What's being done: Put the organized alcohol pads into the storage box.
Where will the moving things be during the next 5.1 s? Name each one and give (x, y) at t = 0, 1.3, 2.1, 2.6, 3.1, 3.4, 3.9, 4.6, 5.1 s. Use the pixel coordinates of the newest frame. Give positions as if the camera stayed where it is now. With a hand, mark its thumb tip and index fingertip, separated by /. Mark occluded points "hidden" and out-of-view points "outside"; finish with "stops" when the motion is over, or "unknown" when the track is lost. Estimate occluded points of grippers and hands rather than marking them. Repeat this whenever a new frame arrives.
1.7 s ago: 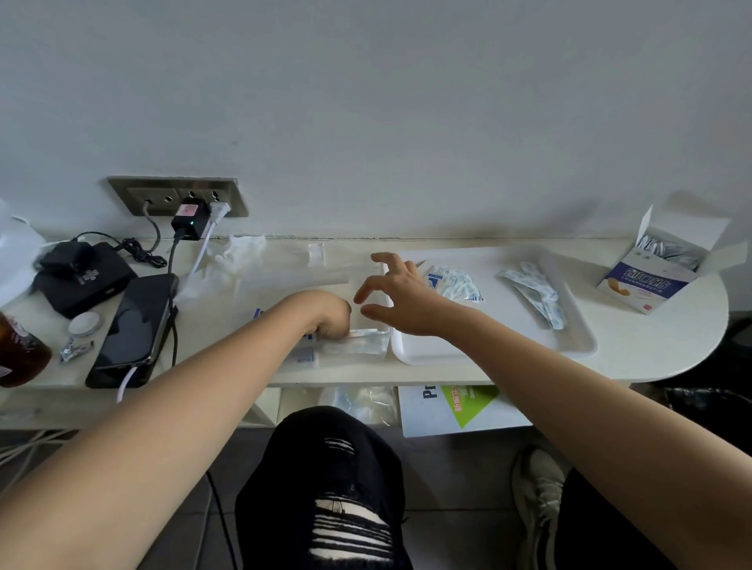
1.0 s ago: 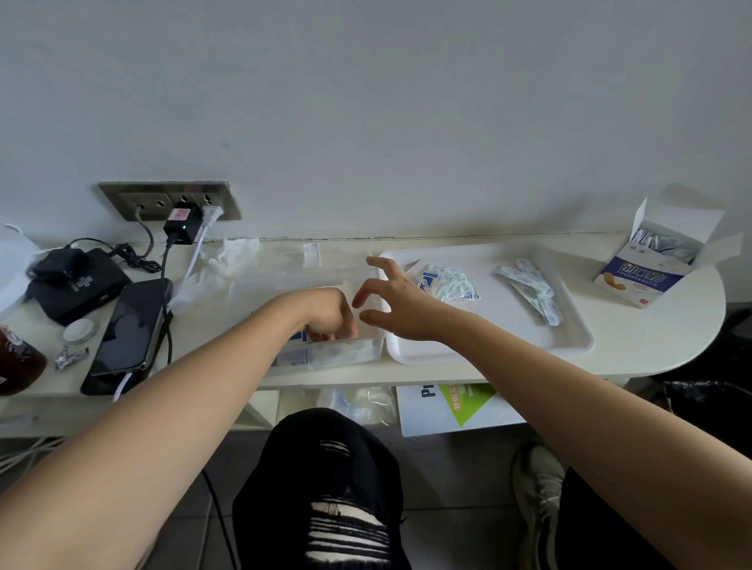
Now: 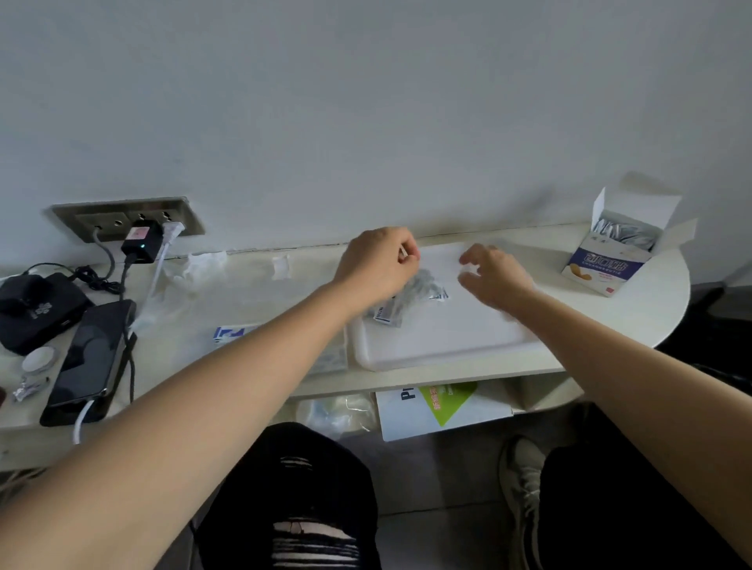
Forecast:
bunch of pale patterned pad packets: hidden (465, 287) (466, 298) (473, 301) (471, 301) (468, 301) (467, 302) (465, 309) (453, 314)
left hand: (409, 253)/(416, 255) (462, 286)/(463, 288) (447, 310)/(455, 284) (435, 304)/(444, 292) (438, 303)/(447, 295) (440, 303)/(446, 296) (454, 294)/(442, 295) (440, 304)/(440, 301) (431, 312)/(431, 311)
right hand: (461, 275)/(463, 261) (475, 302)/(463, 291) (475, 307)/(471, 298) (485, 309)/(480, 300) (472, 320)/(467, 293) (466, 313)/(467, 295) (475, 312)/(468, 302) (476, 294)/(483, 282) (464, 311)/(472, 293)

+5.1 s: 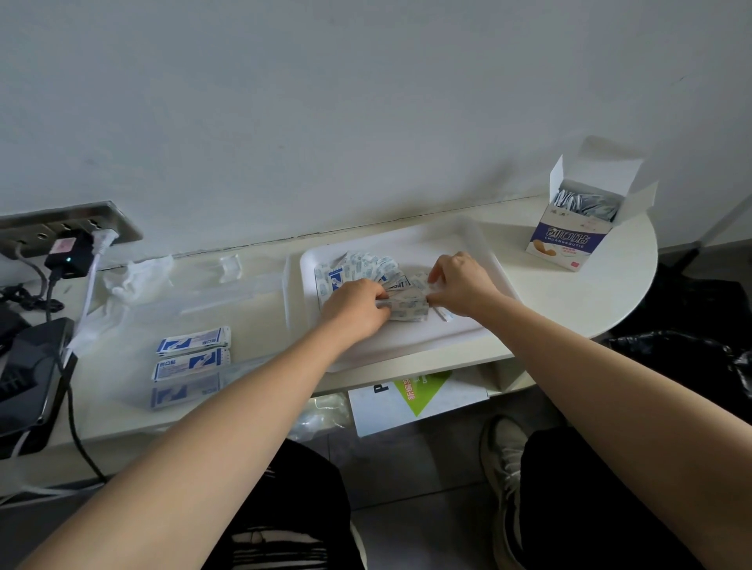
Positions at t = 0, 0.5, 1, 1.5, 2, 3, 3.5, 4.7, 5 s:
bunch of pale patterned pad packets: (405, 306) (405, 307) (407, 305) (402, 305) (397, 309) (416, 304) (418, 300) (394, 280) (302, 271)
left hand: (387, 304)/(389, 302) (385, 306)/(388, 305) (386, 304)/(386, 301) (385, 301)/(382, 302) (373, 302)/(389, 305) (395, 310)/(401, 295) (395, 303)/(400, 294) (377, 266)/(385, 275) (303, 255)/(313, 271)
right hand: (424, 299)/(432, 279) (441, 301)/(449, 268) (442, 303)/(445, 277) (411, 259)/(420, 270) (414, 301)/(407, 286) (422, 311)/(422, 299) (432, 307)/(431, 304) (402, 279)/(410, 281) (337, 259)/(335, 269)

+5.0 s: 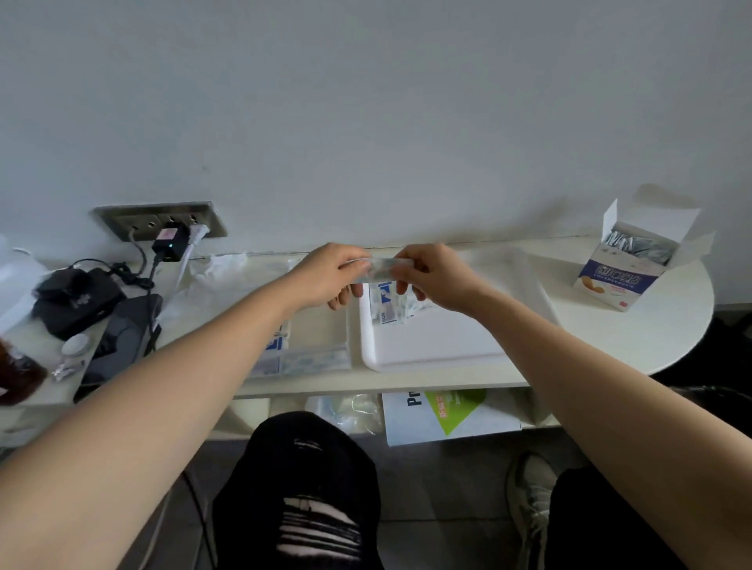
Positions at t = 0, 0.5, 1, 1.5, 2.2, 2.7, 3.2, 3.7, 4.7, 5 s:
bunch of pale patterned pad packets: (381, 269) (310, 294) (306, 323) (320, 342) stops
bundle of pale patterned pad packets: hidden hidden hidden hidden hidden (414, 291) (420, 286) (433, 290) (436, 300) (444, 301)
blue and white pad packet: hidden hidden hidden hidden hidden hidden hidden hidden (461, 328) (472, 340)
left hand: (367, 262)/(373, 277) (320, 289)/(322, 294) (309, 315)/(309, 325) (321, 335)/(319, 333) (321, 325)/(322, 334) (390, 279)/(399, 273) (400, 303)/(391, 279) (419, 304)/(400, 267) (414, 322)/(419, 299) (425, 317)/(422, 294)
right hand: (396, 269)/(393, 278) (338, 289)/(331, 299) (333, 296)/(328, 289) (338, 304)/(330, 294) (333, 301)/(330, 296) (441, 295)/(436, 284) (433, 294)/(433, 266) (432, 300)/(426, 277) (464, 321)/(460, 312) (480, 326)/(474, 316)

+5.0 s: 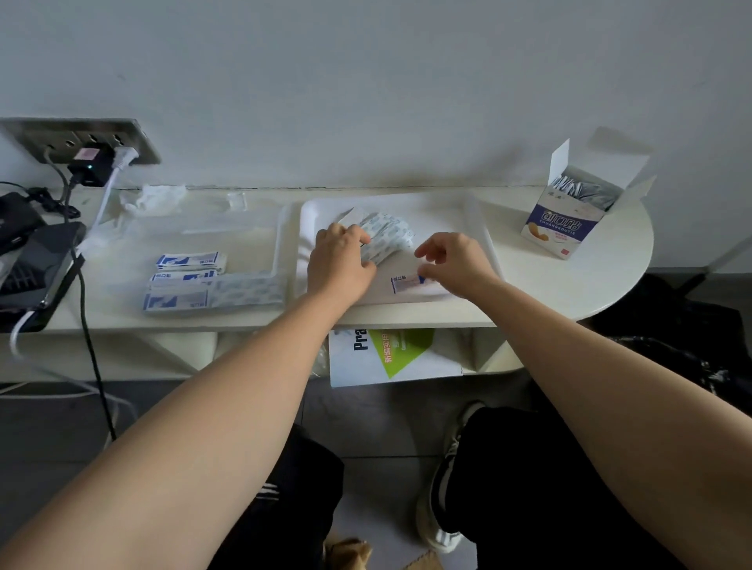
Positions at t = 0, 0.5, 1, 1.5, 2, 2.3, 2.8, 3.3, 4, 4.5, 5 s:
bundle of pale patterned pad packets: (383, 237) (382, 231) (378, 241) (379, 250) (379, 241) (382, 226) (384, 207) (382, 231) (356, 192) (226, 199) (239, 239)
blue and white pad packet: (412, 281) (410, 266) stops
left hand: (365, 256)/(365, 233) (377, 262)/(361, 229) (363, 249)/(363, 229) (367, 271)/(375, 254) (374, 248)/(372, 243) (378, 237)/(378, 240) (383, 224)/(385, 219) (378, 248)/(377, 238) (356, 206)/(362, 201) (241, 197)/(254, 204) (241, 238)/(256, 239)
right hand: (422, 268)/(418, 257) (389, 241)/(391, 218) (399, 250)/(397, 243) (409, 264)/(404, 255) (401, 253)/(402, 253) (401, 248)/(400, 252) (407, 237)/(413, 236) (405, 235)/(406, 237) (381, 209)/(383, 210) (260, 214)/(261, 211) (280, 223)/(276, 216)

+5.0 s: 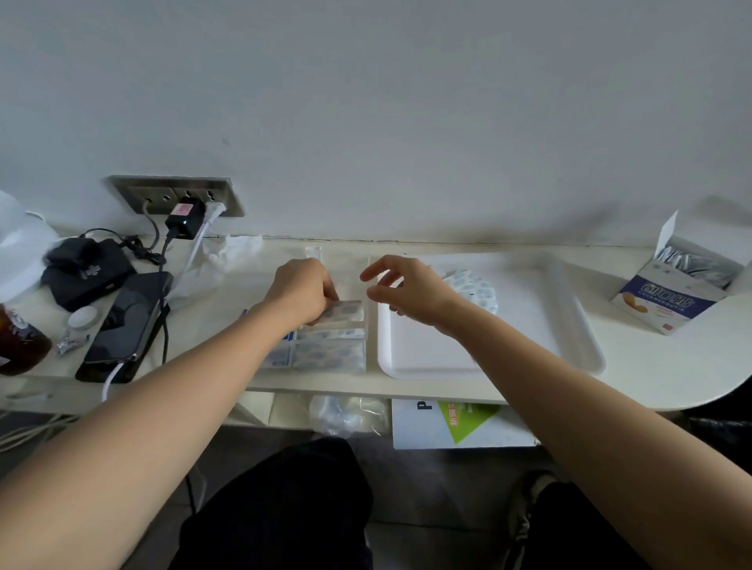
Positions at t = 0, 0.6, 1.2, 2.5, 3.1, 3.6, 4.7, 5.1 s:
small stack of pale patterned pad packets: hidden (466, 289) (466, 289) (459, 275) (471, 279) (481, 285) (471, 306) (465, 303)
left hand: (325, 299)/(338, 299) (330, 303)/(339, 305) (334, 317)/(340, 313) (439, 280)/(436, 268) (451, 289)/(458, 276) (466, 296)/(475, 276) (447, 317)/(444, 294) (444, 313)/(438, 294)
right hand: (370, 288)/(364, 281) (366, 299)/(354, 303) (365, 301)/(352, 306) (485, 310)/(484, 294) (498, 300)/(492, 285) (499, 285)/(495, 280) (513, 313)/(512, 315) (524, 300)/(524, 306)

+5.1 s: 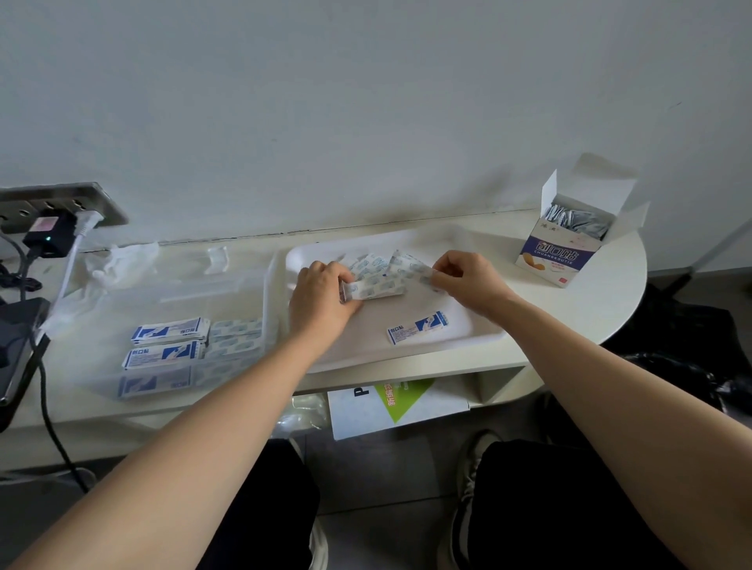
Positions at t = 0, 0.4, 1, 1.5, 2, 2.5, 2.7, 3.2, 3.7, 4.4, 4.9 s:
small stack of pale patterned pad packets: (376, 286) (381, 280) (386, 299) (387, 302) (357, 267) (208, 286) (203, 297) (219, 331) (230, 330) stops
pale patterned pad packet: hidden hidden hidden hidden hidden hidden hidden hidden hidden (375, 280) (401, 258)
left hand: (358, 298)/(350, 280) (367, 297)/(356, 277) (377, 321)/(370, 303) (374, 311)/(372, 304) (342, 268)/(342, 270) (206, 271)/(216, 278) (195, 291)/(197, 293) (207, 323)/(214, 333) (231, 312)/(217, 300) (353, 296)/(352, 273) (364, 297)/(358, 275)
right hand: (431, 275)/(433, 280) (429, 264)/(433, 268) (414, 294)/(405, 283) (416, 302)/(409, 294) (381, 259)/(383, 256) (252, 276)/(253, 269) (247, 282)/(245, 275) (257, 294)/(249, 291) (260, 294)/(254, 286) (376, 300)/(384, 277) (402, 276)/(410, 274)

